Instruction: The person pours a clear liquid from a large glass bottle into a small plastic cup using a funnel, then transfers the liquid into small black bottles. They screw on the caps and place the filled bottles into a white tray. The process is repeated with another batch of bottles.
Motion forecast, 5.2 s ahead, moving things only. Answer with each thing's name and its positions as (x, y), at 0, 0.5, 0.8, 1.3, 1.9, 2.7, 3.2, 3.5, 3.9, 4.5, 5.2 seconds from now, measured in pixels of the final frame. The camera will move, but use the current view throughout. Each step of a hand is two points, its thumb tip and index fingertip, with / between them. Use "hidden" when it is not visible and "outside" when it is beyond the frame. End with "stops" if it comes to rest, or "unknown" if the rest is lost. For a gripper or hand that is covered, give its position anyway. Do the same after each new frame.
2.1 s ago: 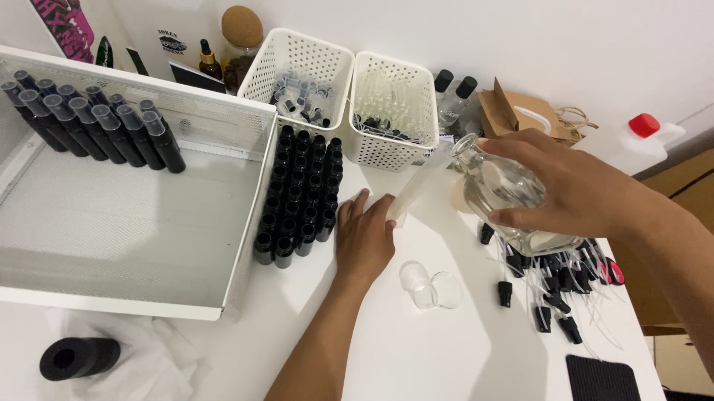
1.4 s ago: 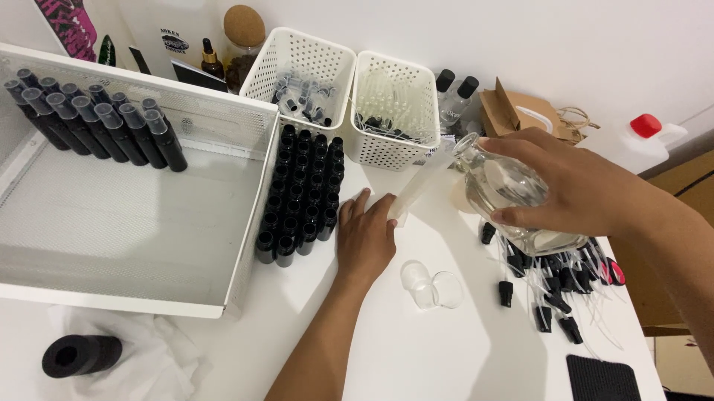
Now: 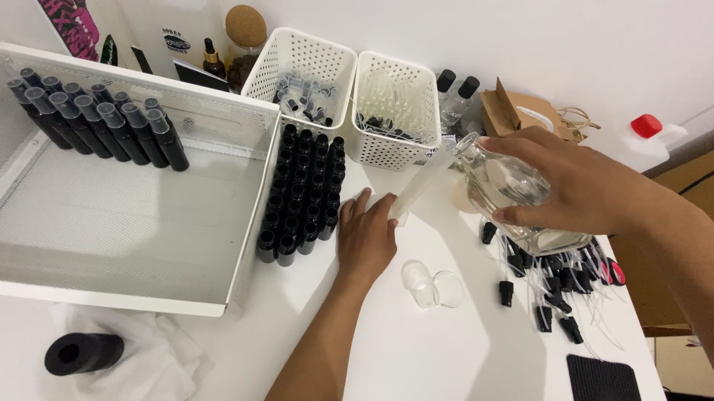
large clear glass bottle: (514, 194) (503, 199) (482, 204) (454, 207) (450, 200) (452, 183) stops
plastic squeeze wash bottle with curved spout: hidden (523, 161) (523, 161) (523, 161) (523, 161) (523, 161) (536, 174) (613, 175) (556, 232) (560, 233) (569, 234)
right hand: (500, 219)/(482, 143) (492, 224)/(486, 148) (465, 226)/(494, 157) (440, 224)/(482, 173) (446, 219)/(485, 163) (527, 176)/(574, 174) (493, 195)/(529, 161) (556, 192)/(606, 162) (524, 250)/(559, 193) (532, 246)/(573, 192) (533, 248)/(574, 192)

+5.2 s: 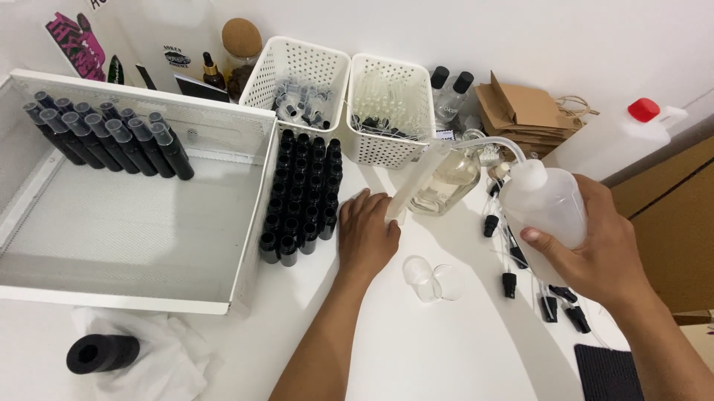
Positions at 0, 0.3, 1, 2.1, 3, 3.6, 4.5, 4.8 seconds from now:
plastic squeeze wash bottle with curved spout: (543, 218) (546, 219) (546, 218) (544, 217) (545, 216) (544, 217) (532, 221) (543, 194)
right hand: (529, 237)/(568, 179) (531, 235)/(570, 181) (532, 234)/(569, 178) (531, 232)/(570, 178) (530, 233)/(569, 178) (529, 233)/(567, 178) (517, 239)/(563, 189) (527, 195)/(581, 175)

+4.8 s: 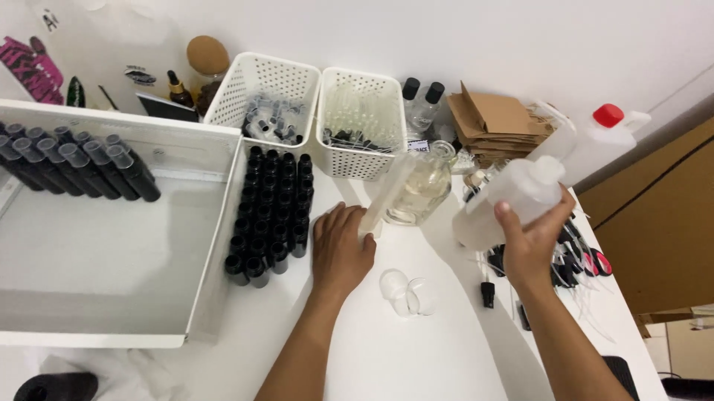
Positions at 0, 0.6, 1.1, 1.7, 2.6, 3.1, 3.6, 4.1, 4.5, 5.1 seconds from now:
plastic squeeze wash bottle with curved spout: (508, 204) (470, 186) stops
translucent plastic measuring cylinder: (386, 195) (386, 195) (386, 195) (386, 195) (448, 203) (454, 242) (453, 243) (460, 241) (466, 240) (467, 238)
small clear beaker: (407, 294) (407, 294) (407, 294) (398, 254) (364, 243) (374, 250) (383, 251) stops
left hand: (368, 236)/(365, 213) (364, 236)/(366, 213) (344, 224)/(356, 198) (397, 292)/(391, 234) (375, 260)/(355, 224) (382, 264)/(372, 233) (390, 269)/(378, 236) stops
right hand: (493, 205)/(544, 183) (455, 196)/(500, 161) (414, 335)/(417, 265) (378, 285)/(402, 227) (466, 181)/(458, 163) (452, 231)/(428, 224) (432, 245)/(426, 235) (426, 247)/(426, 233) stops

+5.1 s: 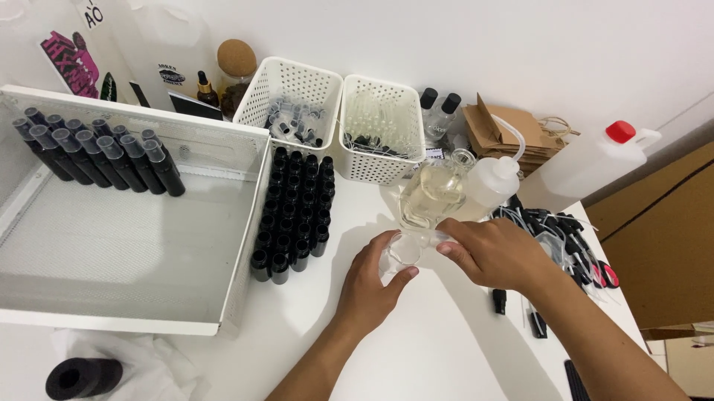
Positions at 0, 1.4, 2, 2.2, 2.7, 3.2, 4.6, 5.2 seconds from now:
translucent plastic measuring cylinder: (482, 244) (492, 238) (492, 238) (492, 238) (489, 238) (480, 239) (476, 233) (406, 205)
small clear beaker: (402, 254) (401, 255) (401, 255) (401, 256) (402, 255) (403, 254) (385, 253) (369, 250)
left hand: (412, 269)/(398, 234) (412, 271)/(398, 234) (413, 270)/(399, 235) (411, 271)/(399, 235) (411, 271)/(399, 234) (411, 270)/(399, 235) (402, 264)/(384, 231) (389, 260)/(370, 230)
right hand: (443, 246)/(445, 235) (449, 243)/(451, 233) (449, 244)/(452, 231) (447, 243)/(452, 231) (442, 246)/(451, 236) (433, 251)/(448, 242) (482, 218)/(474, 209) (408, 197)/(421, 168)

